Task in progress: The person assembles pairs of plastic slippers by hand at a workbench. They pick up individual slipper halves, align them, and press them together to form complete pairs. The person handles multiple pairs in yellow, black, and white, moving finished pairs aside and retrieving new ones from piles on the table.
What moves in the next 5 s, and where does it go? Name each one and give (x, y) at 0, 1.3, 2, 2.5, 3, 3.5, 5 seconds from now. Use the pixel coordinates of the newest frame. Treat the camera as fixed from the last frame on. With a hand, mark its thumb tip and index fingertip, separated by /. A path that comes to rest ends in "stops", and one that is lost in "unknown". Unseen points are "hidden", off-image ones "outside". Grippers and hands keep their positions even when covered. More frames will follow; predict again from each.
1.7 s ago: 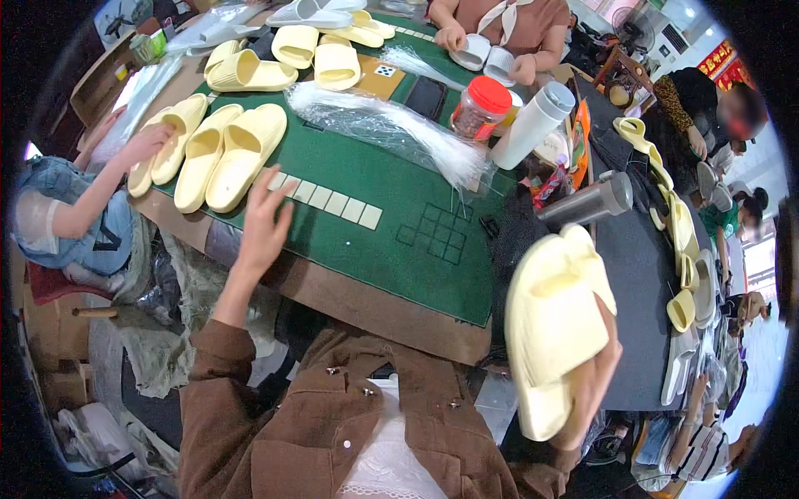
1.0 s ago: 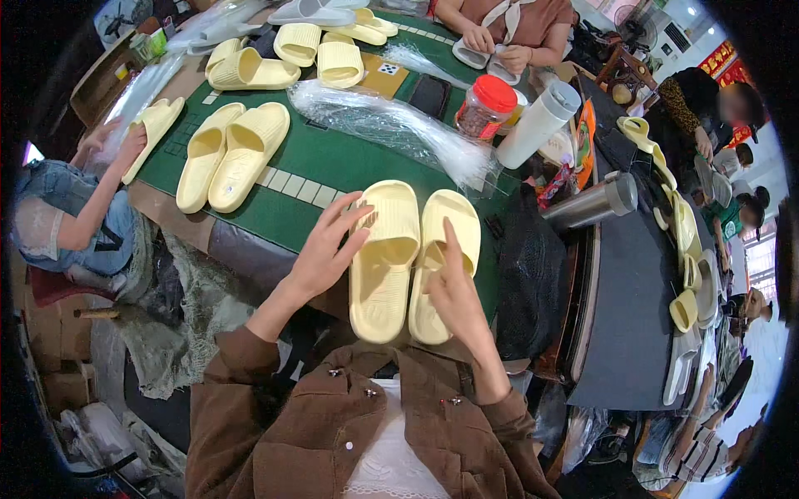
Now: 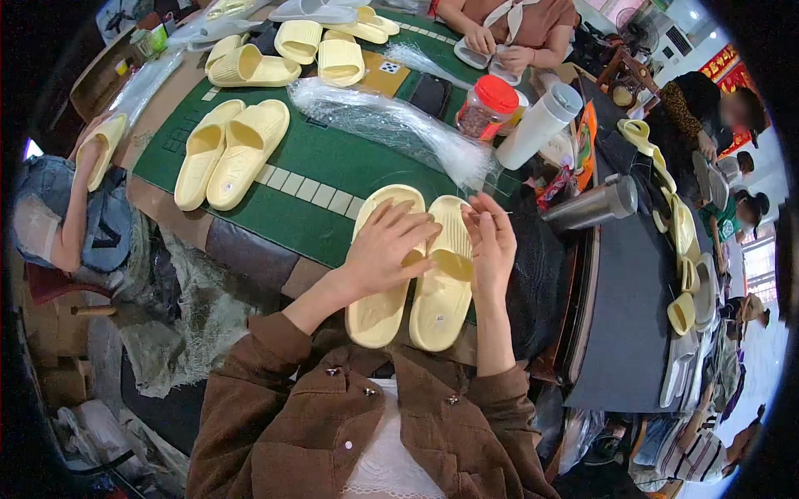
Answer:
clear plastic tie: (477, 210) (458, 190) (438, 249) (483, 316) (426, 379) (409, 318) (436, 225)
left hand: (428, 264)/(436, 226) (427, 261)/(435, 231) (424, 253)/(432, 241) (374, 240)/(379, 231) (369, 306)/(388, 290) (397, 307)/(389, 240) (426, 263)/(402, 252)
right hand: (486, 212)/(478, 197) (472, 173)/(461, 166) (460, 254)/(442, 236) (590, 323)/(571, 316) (468, 305)/(461, 301) (425, 281)/(438, 265) (450, 221)/(450, 209)

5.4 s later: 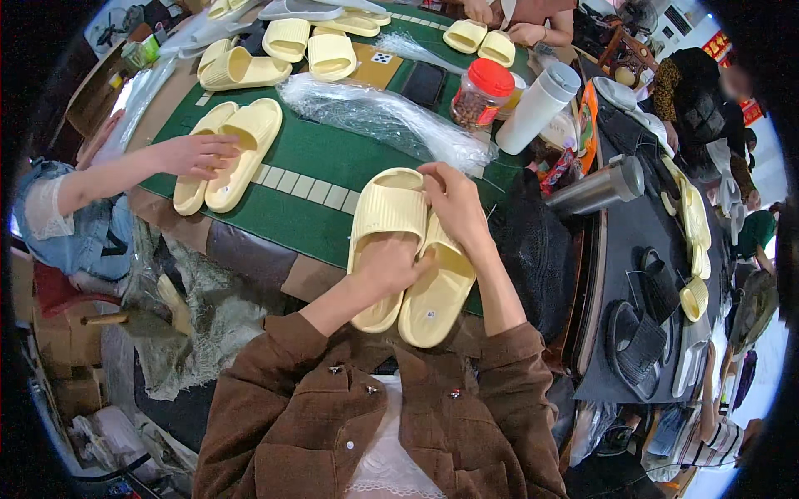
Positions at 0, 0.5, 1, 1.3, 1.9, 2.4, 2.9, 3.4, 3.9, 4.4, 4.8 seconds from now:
yellow slipper: (386, 248) (386, 250) (385, 255) (386, 256) (385, 255) (390, 254) (406, 255) (411, 257) (419, 256) (400, 247) (315, 192)
yellow slipper: (442, 268) (442, 270) (439, 271) (441, 271) (439, 270) (446, 271) (446, 271) (446, 271) (446, 271) (451, 270) (368, 215)
black slipper: (637, 349) (637, 349) (637, 349) (637, 349) (637, 349) (637, 349) (637, 349) (629, 338) (637, 295) (610, 347) (611, 344)
black slipper: (658, 291) (658, 291) (658, 291) (658, 291) (658, 291) (658, 291) (658, 291) (658, 291) (663, 282) (652, 328) (651, 328)
left hand: (433, 257)/(408, 242) (426, 267)/(411, 242) (432, 197)/(439, 183) (428, 194)/(429, 187) (424, 191)/(426, 187) (424, 192)/(427, 189) (420, 190)/(422, 189) (418, 190)/(421, 189) (420, 221)/(432, 191) (415, 307)/(430, 265) (325, 233)/(335, 204)
right hand: (428, 179)/(426, 170) (435, 175)/(434, 176) (445, 185)/(444, 183) (448, 185)/(446, 185) (446, 186)/(443, 189) (532, 203)/(524, 202) (680, 355)/(679, 350) (657, 345)/(671, 322) (658, 310)/(668, 300) (634, 352)/(641, 360) (634, 354)/(639, 353)

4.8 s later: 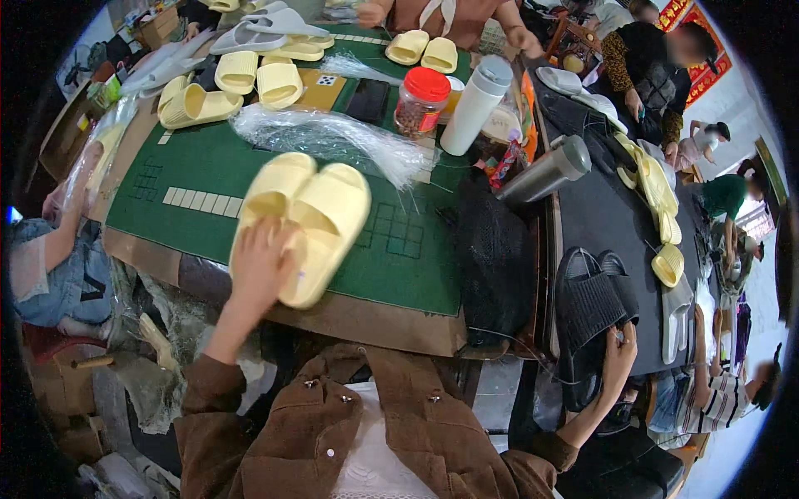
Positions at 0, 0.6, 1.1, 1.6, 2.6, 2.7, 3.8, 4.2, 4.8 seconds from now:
yellow slipper: (267, 215) (143, 196) stops
yellow slipper: (322, 232) (177, 185) stops
black slipper: (584, 322) (583, 322) (399, 299) (352, 260) (310, 261) stops
black slipper: (619, 297) (615, 295) (443, 237) (412, 234) (373, 265) stops
clear plastic tie: hidden hidden hidden (393, 242) (355, 339) (397, 278) (583, 362) (361, 252) (360, 285)
left hand: (287, 254)/(292, 226) (163, 204)/(157, 188) (230, 222)/(230, 198) (302, 241)/(305, 216) (356, 241)/(357, 203) (355, 242)/(358, 205) (352, 248)/(359, 215) (357, 250)/(359, 215) (327, 326)/(351, 280)
right hand: (613, 328)/(618, 326) (608, 331)/(613, 325) (448, 286)/(473, 279) (399, 254)/(401, 235) (413, 284)/(415, 252) (415, 283)/(417, 251) (526, 335)/(497, 317) (379, 266)/(357, 262) (388, 264)/(368, 258)

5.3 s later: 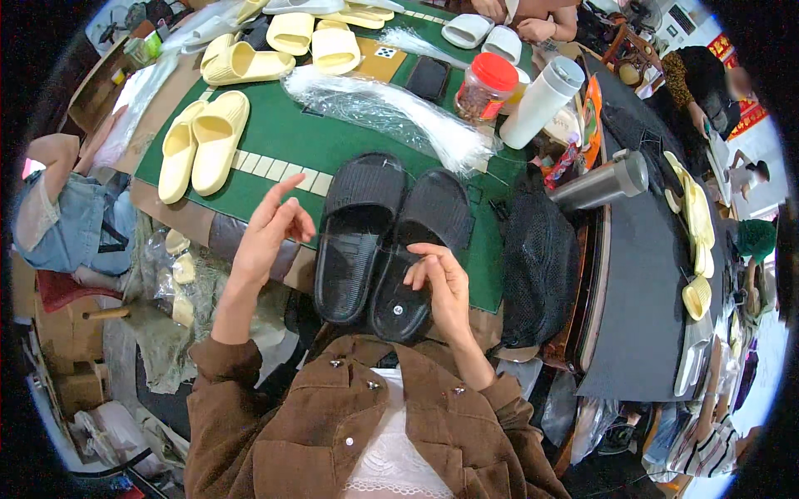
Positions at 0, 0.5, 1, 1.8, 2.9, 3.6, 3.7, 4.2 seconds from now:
black slipper: (357, 237) (357, 237) (357, 237) (358, 235) (359, 234) (353, 220) (352, 214) (358, 213)
black slipper: (422, 254) (422, 254) (421, 254) (423, 250) (422, 247) (415, 243) (405, 243) (407, 242)
clear plastic tie: (356, 246) (349, 268) (373, 274) (374, 304) (403, 169) hidden hidden hidden
left hand: (293, 201)/(307, 182) (322, 281)/(323, 296) (349, 237)/(351, 238) (374, 221)/(380, 208) (400, 235)/(384, 218) (390, 231)/(367, 226) (386, 228)/(364, 221) (392, 227)/(371, 216)
right hand: (430, 255)/(409, 249) (420, 258)/(403, 256) (417, 256)/(403, 252) (405, 261)/(404, 250) (409, 236)/(411, 222) (400, 271)/(406, 236) (424, 308)/(422, 270) (675, 362)/(675, 354)

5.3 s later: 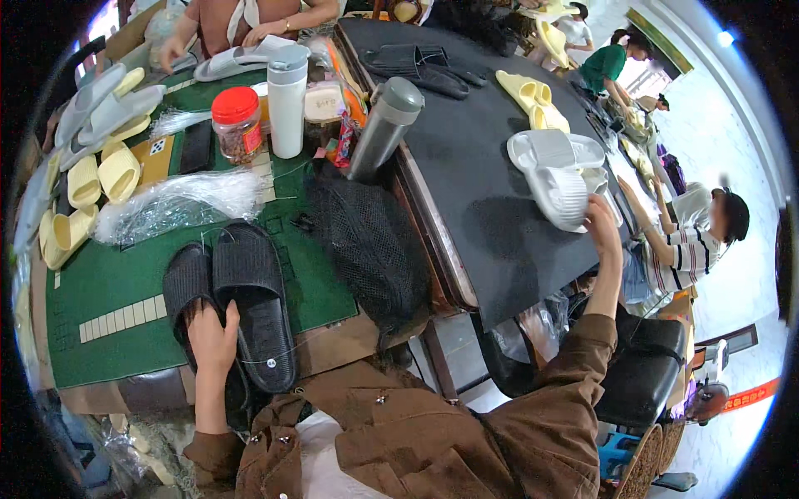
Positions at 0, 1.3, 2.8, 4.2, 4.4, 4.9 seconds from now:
white slipper: (558, 191) (504, 230) (265, 337) (174, 332) stops
white slipper: (556, 150) (501, 174) (292, 248) (213, 293) (213, 293) (230, 297)
clear plastic tie: hidden hidden hidden (280, 314) (291, 310) (469, 296)
left hand: (230, 304)/(209, 305) (230, 307)/(209, 308) (81, 361)/(66, 346) (255, 364)/(266, 334) (270, 368)/(281, 341) (225, 334)/(194, 297)
right hand: (587, 208)/(580, 200) (522, 205)/(518, 184) (336, 277)/(311, 261) (272, 322)/(261, 327) (315, 273)/(305, 282) (555, 208)/(543, 201)

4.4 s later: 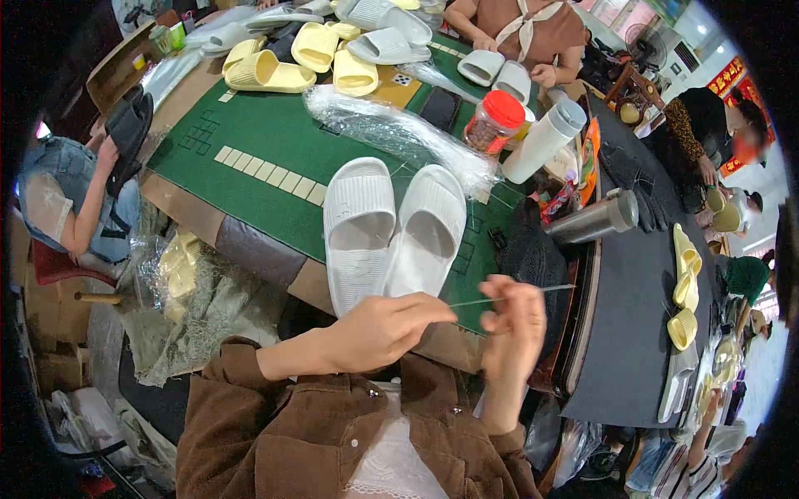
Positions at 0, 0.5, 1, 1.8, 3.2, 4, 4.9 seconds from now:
white slipper: (358, 233) (361, 232) (364, 234) (361, 209) (213, 138) stops
white slipper: (424, 237) (423, 249) (435, 258) (410, 252) (258, 147) stops
yellow slipper: hidden hidden (649, 361) (649, 361) (632, 383) (614, 372) (405, 238)
yellow slipper: hidden hidden (675, 330) (675, 330) (666, 353) (644, 344) (456, 260)
clear plastic tie: (481, 301) (568, 384) (549, 389) (555, 379) hidden hidden hidden
left hand: (418, 327)/(451, 316) (382, 269)/(384, 221) (397, 278)/(386, 231) (365, 265)/(377, 238) (288, 198)/(282, 174) (310, 199)/(309, 181) (312, 195)/(311, 178)
right hand: (521, 290)/(508, 290) (665, 362)/(661, 352) (616, 351)/(609, 344) (618, 362)/(612, 354) (654, 371)/(657, 369) (632, 359)/(645, 348) (448, 275)/(445, 258)

